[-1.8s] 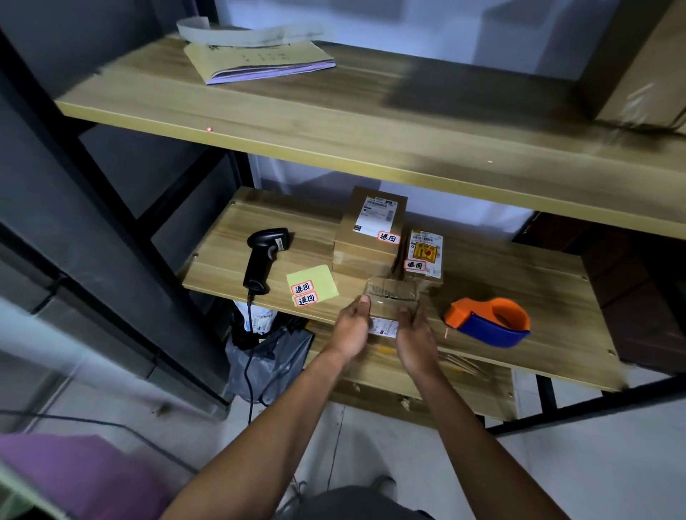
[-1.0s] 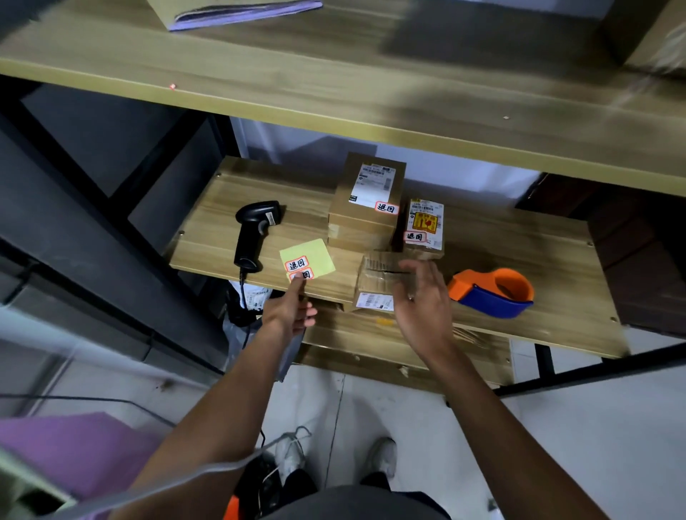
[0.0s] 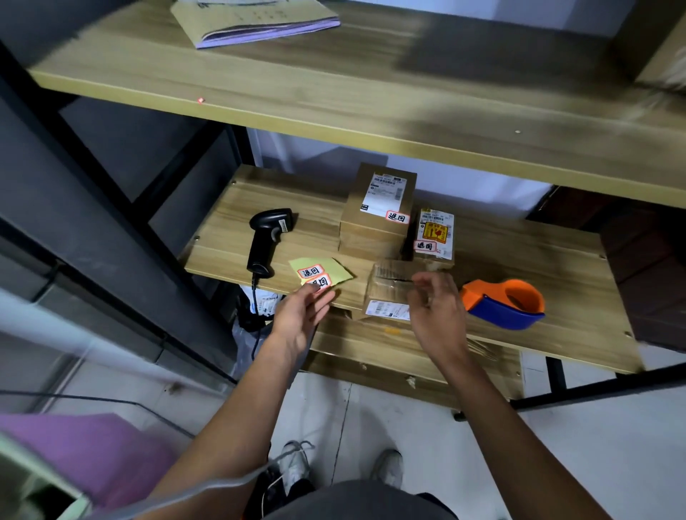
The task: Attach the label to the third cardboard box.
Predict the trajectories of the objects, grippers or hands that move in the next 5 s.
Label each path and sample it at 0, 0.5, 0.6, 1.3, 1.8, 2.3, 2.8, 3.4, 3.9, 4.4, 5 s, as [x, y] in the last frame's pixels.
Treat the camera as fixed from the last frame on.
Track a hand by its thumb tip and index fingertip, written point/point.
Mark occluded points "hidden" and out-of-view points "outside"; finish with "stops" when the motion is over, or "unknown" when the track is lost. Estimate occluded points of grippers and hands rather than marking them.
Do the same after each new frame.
small cardboard box with white shipping label: [391, 291] [391, 291] [391, 291] [391, 291] [391, 291] [391, 291] [409, 291] [412, 287] [420, 293] [423, 286] [420, 293]
yellow sticker backing sheet: [320, 272] [368, 248] [382, 246] [402, 264] [337, 262] [321, 267] [324, 273] stops
red-bordered white sticker: [311, 271] [360, 252] [373, 254] [397, 265] [427, 267] [445, 279] [441, 275] [415, 288] [461, 283] [417, 299] [438, 274]
red-bordered white sticker: [318, 282] [368, 266] [380, 272] [389, 285] [327, 276] [311, 278] [313, 285] stops
left hand: [316, 288]/[322, 284] [371, 274]/[368, 260] [380, 279]/[382, 265] [386, 288]/[393, 280] [329, 280]/[321, 275] [322, 278]/[305, 268] [381, 276]/[372, 260] [392, 285]/[369, 259] [393, 297]/[399, 258] [409, 303]/[399, 261] [393, 279]/[400, 263]
right hand: [416, 289]/[413, 279] [397, 254]/[394, 252] [397, 254]/[395, 251] [411, 263]/[411, 266] [439, 271]/[436, 270] [452, 287]/[451, 292] [445, 282]/[446, 281] [429, 292]/[425, 295] [470, 287]/[462, 287] [426, 296]/[427, 297] [445, 269]/[444, 277]

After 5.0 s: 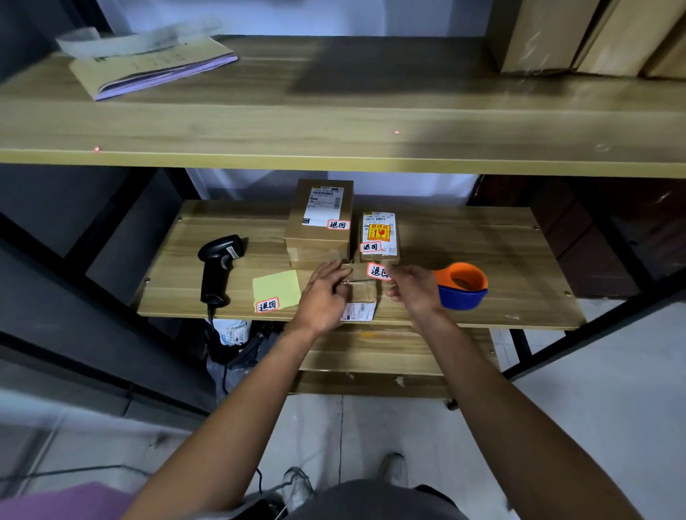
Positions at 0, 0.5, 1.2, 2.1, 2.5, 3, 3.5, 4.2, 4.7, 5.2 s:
red-bordered white sticker: [379, 271] [364, 281] stops
left hand: [341, 283]/[347, 267] [335, 289]/[340, 272] [337, 296]/[351, 271] [338, 300]/[354, 275] [336, 288]/[331, 264] stops
right hand: [387, 265]/[389, 273] [367, 275]/[373, 284] [371, 279]/[374, 285] [373, 278]/[375, 298] [365, 279]/[370, 297] [354, 283]/[366, 298] [370, 272]/[366, 291] [371, 282]/[367, 293] [355, 283]/[364, 297] [364, 273]/[364, 291]

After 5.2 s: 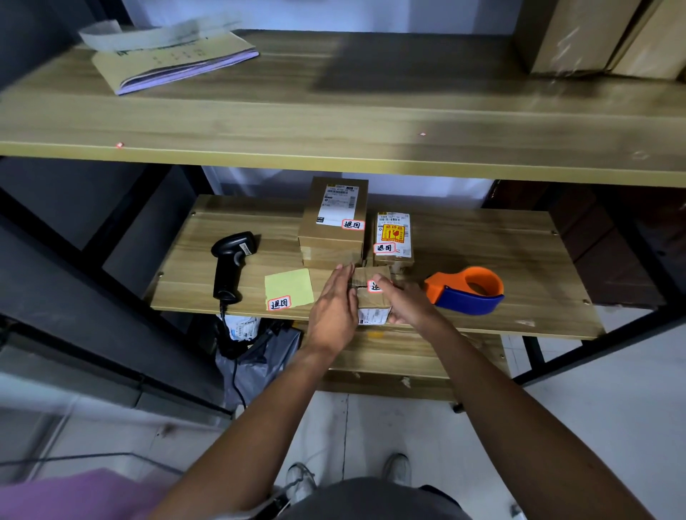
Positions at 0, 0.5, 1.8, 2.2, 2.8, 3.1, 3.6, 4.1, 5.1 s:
left hand: [350, 288]/[347, 265] [350, 289]/[347, 264] [352, 293]/[346, 264] [353, 292]/[349, 264] [351, 293]/[347, 280] [349, 293]/[340, 291] [344, 304]/[342, 311] [359, 293]/[355, 299] [293, 303]/[310, 328]
right hand: [378, 274]/[377, 292] [404, 276]/[394, 304] [373, 325]/[381, 285] [370, 320]/[388, 266] [373, 322]/[386, 270] [373, 323]/[387, 273] [382, 292]/[386, 293] [395, 294]/[386, 306] [357, 290]/[362, 270]

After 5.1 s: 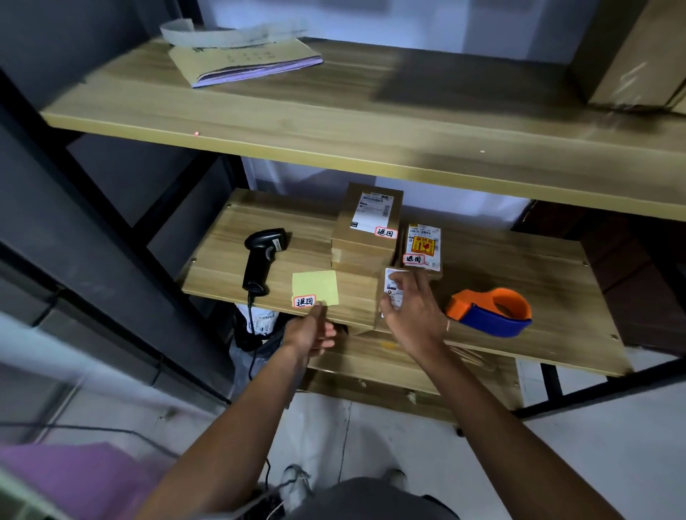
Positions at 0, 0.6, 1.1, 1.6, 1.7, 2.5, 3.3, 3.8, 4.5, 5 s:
small cardboard box with white shipping label: [393, 293] [395, 292] [398, 292] [409, 304] stops
yellow sticker backing sheet: [314, 288] [319, 295] [338, 289] [400, 251] [407, 258] [415, 267] [413, 274] [384, 262] [312, 283] [313, 282]
red-bordered white sticker: [304, 301] [307, 307] [331, 297] [389, 271] [396, 276] [415, 295] [416, 305] [429, 283] [444, 293] [425, 312]
left hand: [320, 303]/[333, 329] [312, 310]/[317, 320] [335, 303]/[339, 306] [392, 282]/[394, 279] [400, 288]/[401, 283] [404, 279]/[407, 278] [401, 282]/[404, 286] [374, 273]/[376, 276] [309, 283]/[299, 287] [385, 289]/[376, 291]
right hand: [387, 297]/[393, 277] [386, 303]/[391, 288] [387, 300]/[389, 289] [414, 273]/[429, 258] [424, 276]/[439, 256] [437, 295]/[445, 285] [426, 302]/[429, 301] [435, 294]/[437, 291] [450, 304]/[451, 306] [430, 322]/[431, 322]

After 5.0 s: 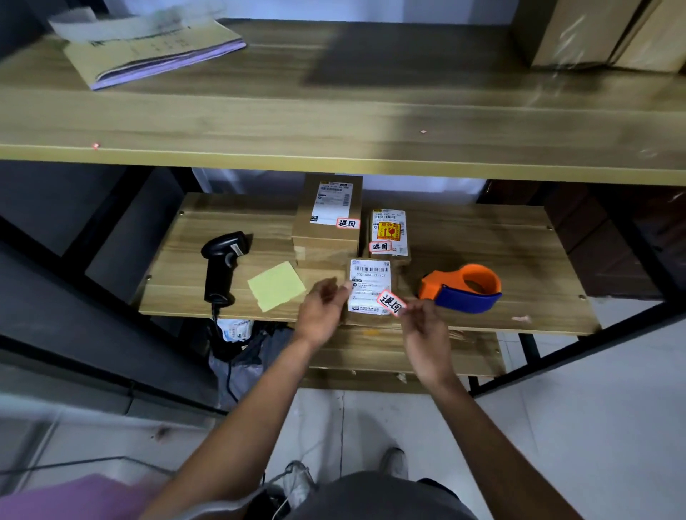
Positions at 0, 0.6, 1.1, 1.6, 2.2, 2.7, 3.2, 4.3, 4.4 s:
red-bordered white sticker: [392, 303] [396, 312] [396, 306] [422, 278] [375, 302] [375, 326] [363, 320] [355, 302] [354, 303]
left hand: [352, 283]/[345, 286] [361, 316]/[341, 295] [358, 305]/[341, 292] [331, 288]/[329, 284] [361, 304]/[361, 307] [362, 332]/[362, 333] [349, 321]/[348, 328] [344, 300]/[340, 307] [343, 300]/[339, 307]
right hand: [401, 311]/[402, 312] [403, 322]/[407, 323] [404, 315]/[405, 317] [432, 286]/[430, 287] [388, 304]/[387, 308] [388, 325]/[387, 327] [376, 321]/[376, 322] [367, 299]/[371, 302] [368, 300]/[371, 303]

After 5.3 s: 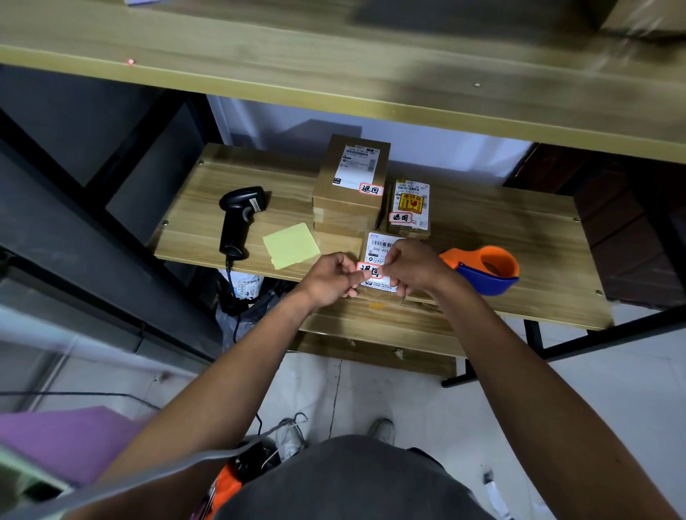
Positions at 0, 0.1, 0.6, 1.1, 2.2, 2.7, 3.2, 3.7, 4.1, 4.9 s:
left hand: [368, 276]/[355, 273] [367, 274]/[357, 274] [369, 264]/[368, 269] [372, 257]/[370, 271] [365, 267]/[362, 242] [385, 281]/[381, 242] [382, 284]/[379, 242] stops
right hand: [383, 271]/[387, 267] [382, 273]/[387, 267] [384, 264]/[393, 264] [385, 263]/[394, 267] [372, 262]/[391, 267] [387, 266]/[393, 267] [374, 277]/[391, 268] [367, 275]/[384, 267] [365, 266]/[389, 265] [379, 263]/[391, 271]

